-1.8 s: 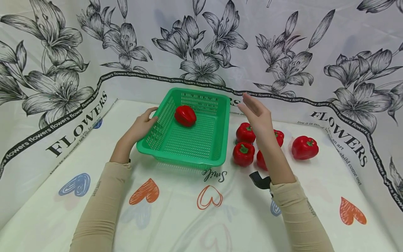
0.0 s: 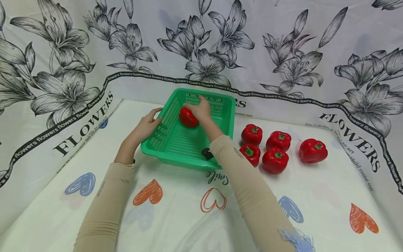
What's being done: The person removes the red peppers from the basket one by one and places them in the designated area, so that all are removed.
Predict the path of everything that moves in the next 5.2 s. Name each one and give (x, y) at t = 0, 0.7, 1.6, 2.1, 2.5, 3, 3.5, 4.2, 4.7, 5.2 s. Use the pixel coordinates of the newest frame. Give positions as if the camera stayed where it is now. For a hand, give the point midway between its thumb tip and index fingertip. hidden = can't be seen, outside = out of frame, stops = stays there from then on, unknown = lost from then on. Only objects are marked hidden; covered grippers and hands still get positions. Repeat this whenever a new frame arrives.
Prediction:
red bell pepper: (188, 118) (189, 116) (186, 106) (188, 95) (197, 91) (222, 101) (255, 123) (304, 148) (309, 158) (306, 162)
right hand: (187, 98) (187, 112) (184, 102) (188, 91) (198, 87) (225, 98) (259, 120) (311, 149) (315, 160) unknown

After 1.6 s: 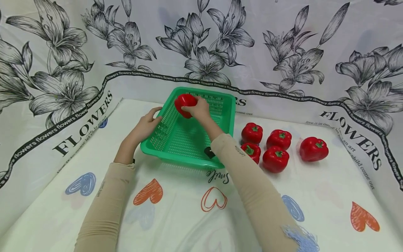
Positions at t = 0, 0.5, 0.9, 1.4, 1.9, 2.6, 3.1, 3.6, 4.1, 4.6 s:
red bell pepper: (186, 105) (188, 94) (196, 90) (221, 100) (255, 122) (305, 147) (310, 156) (306, 160) (303, 164) (306, 168)
right hand: (183, 101) (187, 90) (197, 86) (224, 97) (259, 119) (311, 148) (316, 158) unknown

